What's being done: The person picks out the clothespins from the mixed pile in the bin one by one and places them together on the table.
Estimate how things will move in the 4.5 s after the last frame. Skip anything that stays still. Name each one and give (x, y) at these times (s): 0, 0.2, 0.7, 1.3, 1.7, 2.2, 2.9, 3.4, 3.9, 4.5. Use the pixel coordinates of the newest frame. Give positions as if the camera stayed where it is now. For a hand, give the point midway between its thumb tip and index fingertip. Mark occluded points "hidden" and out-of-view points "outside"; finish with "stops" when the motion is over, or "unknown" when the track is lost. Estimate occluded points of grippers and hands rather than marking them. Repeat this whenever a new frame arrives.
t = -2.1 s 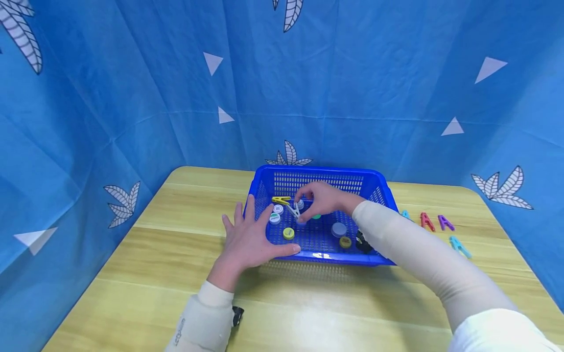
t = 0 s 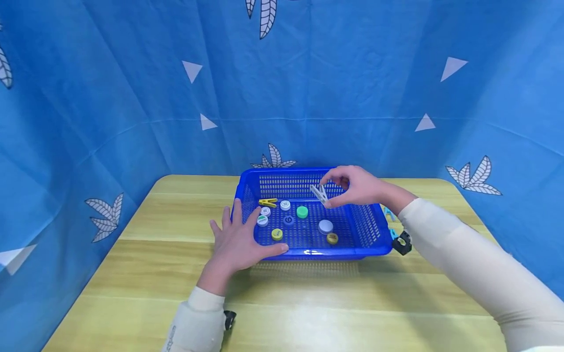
gray clothespin: (320, 194) (328, 196) (345, 202) (367, 213) (381, 231) (399, 244) (401, 268) stops
right hand: (324, 196) (332, 198) (349, 204) (370, 215) (385, 231) (402, 246) (404, 269) (405, 275) (403, 274) (403, 271)

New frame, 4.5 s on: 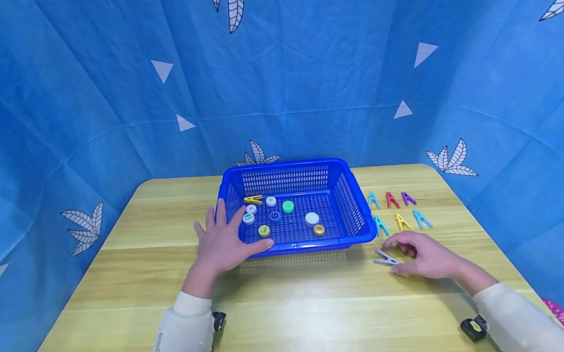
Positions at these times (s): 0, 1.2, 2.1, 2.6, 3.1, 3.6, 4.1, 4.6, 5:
right hand: (387, 258) (389, 251) (389, 255) (391, 248) (382, 209) (346, 184) (305, 174) (274, 178) (266, 188)

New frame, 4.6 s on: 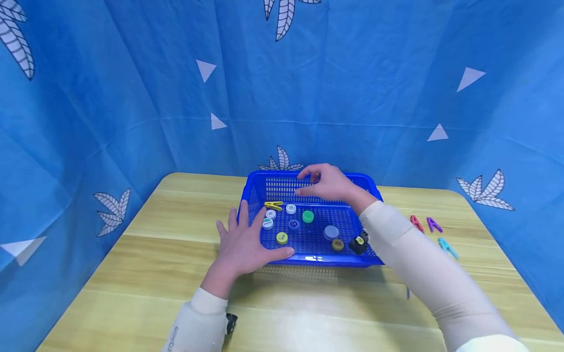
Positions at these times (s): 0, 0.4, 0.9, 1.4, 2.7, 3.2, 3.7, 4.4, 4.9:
yellow clothespin: (274, 205) (274, 205) (274, 205) (274, 205) (276, 197) (283, 193) (289, 187) (308, 176) (327, 174)
right hand: (298, 185) (289, 194) (283, 201) (283, 205) (283, 202) (288, 197) (294, 192) (315, 182) (333, 181)

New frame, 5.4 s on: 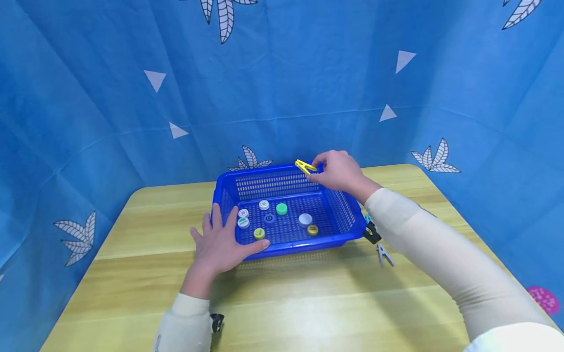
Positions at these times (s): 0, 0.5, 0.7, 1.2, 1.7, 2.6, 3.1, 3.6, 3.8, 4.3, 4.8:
yellow clothespin: (306, 168) (318, 172) (323, 173) (336, 178) (355, 185) (382, 206) (392, 226) (402, 238) (405, 242) stops
right hand: (312, 174) (324, 179) (329, 181) (342, 184) (359, 191) (385, 213) (394, 233) (403, 244) (407, 249) (409, 251) (409, 233)

